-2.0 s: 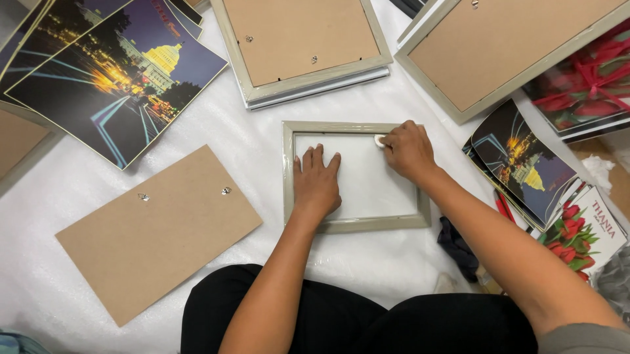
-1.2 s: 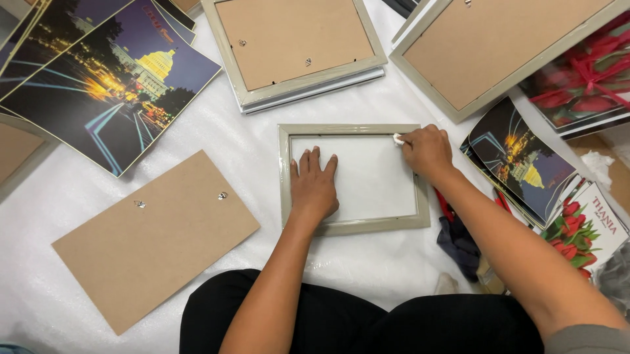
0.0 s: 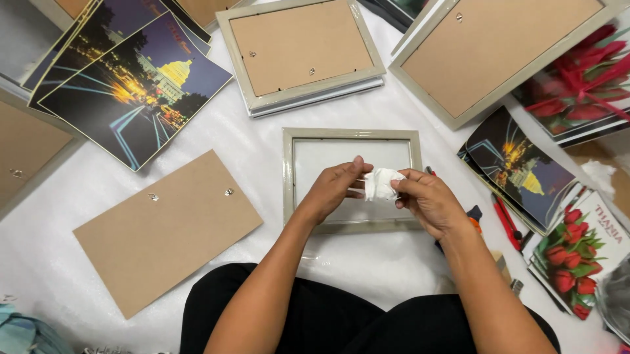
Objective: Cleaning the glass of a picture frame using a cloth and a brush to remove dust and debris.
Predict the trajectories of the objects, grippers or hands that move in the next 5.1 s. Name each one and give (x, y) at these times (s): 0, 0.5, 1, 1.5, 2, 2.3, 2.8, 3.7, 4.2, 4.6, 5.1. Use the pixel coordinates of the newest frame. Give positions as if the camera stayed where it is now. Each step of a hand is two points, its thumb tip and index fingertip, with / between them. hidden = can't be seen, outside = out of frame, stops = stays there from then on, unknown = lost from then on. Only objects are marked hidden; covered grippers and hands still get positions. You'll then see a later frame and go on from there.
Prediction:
small white cleaning cloth: (382, 185) (373, 174) (374, 183) (376, 182) (375, 176) (378, 183) (379, 177) (387, 183) (398, 161) (407, 143) (367, 150)
left hand: (361, 157)/(369, 169) (367, 174)/(359, 173) (364, 176)/(371, 172) (355, 186)/(373, 186) (373, 181)/(368, 169) (370, 183)/(377, 177) (367, 184)/(367, 168) (321, 170)/(297, 150) (321, 178)/(297, 154) (321, 182)/(298, 158) (304, 181)/(292, 145)
right hand: (392, 182)/(387, 180) (379, 180)/(376, 177) (382, 179)/(376, 171) (384, 177)/(380, 171) (380, 183)/(377, 175) (392, 181)/(380, 174) (387, 175)/(383, 171) (386, 188)/(387, 182) (399, 166)/(397, 159) (412, 150)/(410, 144) (372, 156)/(369, 152)

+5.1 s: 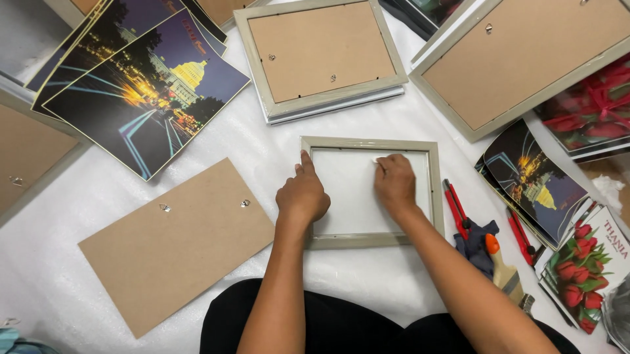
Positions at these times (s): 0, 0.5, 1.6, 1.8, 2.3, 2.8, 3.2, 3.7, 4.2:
small white cleaning cloth: (376, 162) hidden hidden (346, 218) (367, 213) (406, 204) (347, 205) (425, 193) (326, 188)
left hand: (315, 198)/(301, 158) (309, 158)/(286, 155) (316, 194)/(296, 175) (314, 196)/(297, 175) (313, 193)/(299, 174) (315, 193)/(300, 174) (319, 191)/(299, 174) stops
right hand: (381, 168)/(377, 164) (318, 175)/(323, 177) (323, 227)/(317, 227) (350, 224)/(346, 223) (370, 221)/(369, 220) (410, 210)/(411, 212) (349, 213)/(349, 214) (430, 195)/(432, 198) (330, 189)/(331, 190)

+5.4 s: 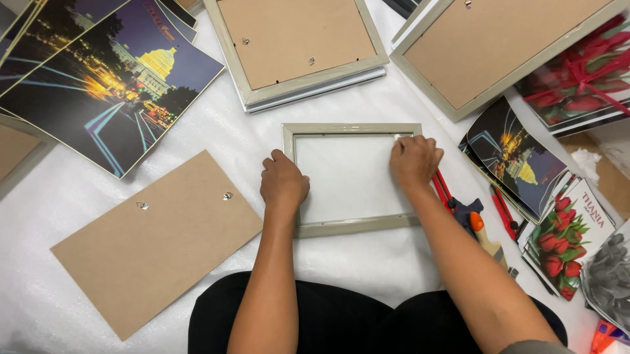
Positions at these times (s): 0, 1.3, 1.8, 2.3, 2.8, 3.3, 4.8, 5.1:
small white cleaning cloth: (398, 139) (356, 170) (308, 158) (306, 165) (325, 216) (298, 137) (302, 144) (325, 192)
left hand: (303, 179)/(281, 164) (365, 179)/(359, 174) (300, 161)/(303, 159) (300, 171)/(300, 172) (362, 235)/(319, 217) (323, 169)/(296, 143) (336, 158)/(297, 148) (355, 216)/(318, 195)
right hand: (398, 145)/(399, 144) (370, 177)/(360, 170) (357, 218)/(356, 199) (362, 221)/(355, 199) (359, 219)/(351, 203) (359, 219)/(356, 208) (365, 216)/(357, 216) (365, 215)/(357, 212)

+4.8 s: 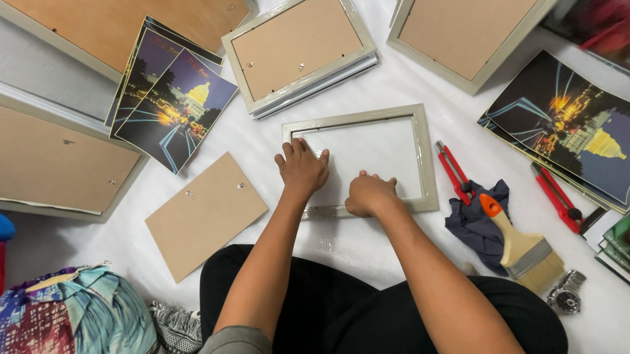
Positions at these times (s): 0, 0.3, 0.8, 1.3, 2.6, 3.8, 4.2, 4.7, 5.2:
small white cleaning cloth: (298, 139) (310, 178) (318, 183) (325, 188) (343, 197) hidden hidden hidden hidden
left hand: (326, 148)/(301, 143) (335, 198)/(311, 182) (341, 201)/(316, 186) (349, 216)/(322, 195) (351, 232)/(339, 206) (343, 177)/(342, 175) (346, 143)/(344, 142) (359, 197)/(358, 194) (355, 158)/(353, 159)
right hand: (357, 202)/(359, 204) (359, 201)/(360, 200) (351, 207)/(357, 197) (347, 208)/(357, 195) (363, 194)/(366, 191) (372, 196)/(375, 195) (375, 195)/(375, 197) (395, 164)/(390, 148) (379, 216)/(382, 217)

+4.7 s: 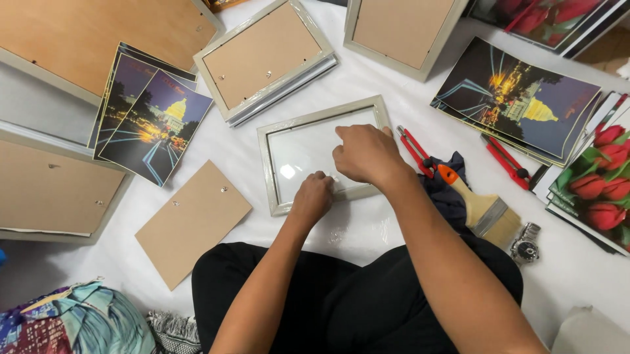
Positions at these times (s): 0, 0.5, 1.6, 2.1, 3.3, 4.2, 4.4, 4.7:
left hand: (329, 189)/(329, 188) (322, 155)/(321, 156) (327, 190)/(328, 194) (348, 137)/(344, 137) (374, 134)/(369, 138) (376, 131)/(370, 134) (375, 119)/(371, 122) (381, 143)/(375, 146)
right hand: (346, 148)/(343, 137) (341, 198)/(346, 200) (323, 166)/(327, 172) (323, 150)/(324, 164) (323, 138)/(325, 153) (332, 132)/(329, 146) stops

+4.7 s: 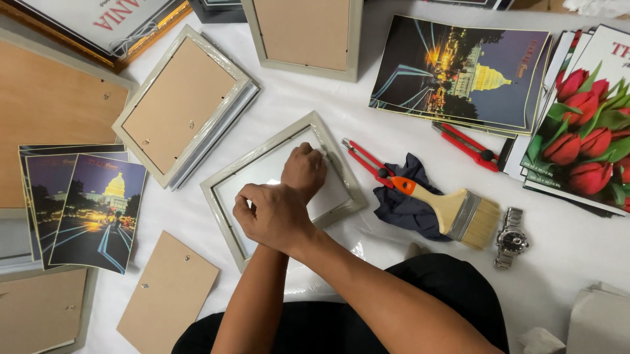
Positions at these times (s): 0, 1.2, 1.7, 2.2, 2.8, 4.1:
small white cleaning cloth: hidden hidden (281, 232) (282, 228) (240, 255) (314, 206)
left hand: (322, 161)/(318, 165) (316, 166)/(312, 172) (280, 242)/(283, 236) (170, 242)/(153, 233) (220, 241)/(208, 234) (215, 242)/(211, 238)
right hand: (241, 196)/(247, 208) (246, 196)/(248, 203) (293, 230)/(299, 228) (288, 231)/(287, 225) (243, 263)/(243, 259) (313, 222)/(329, 214)

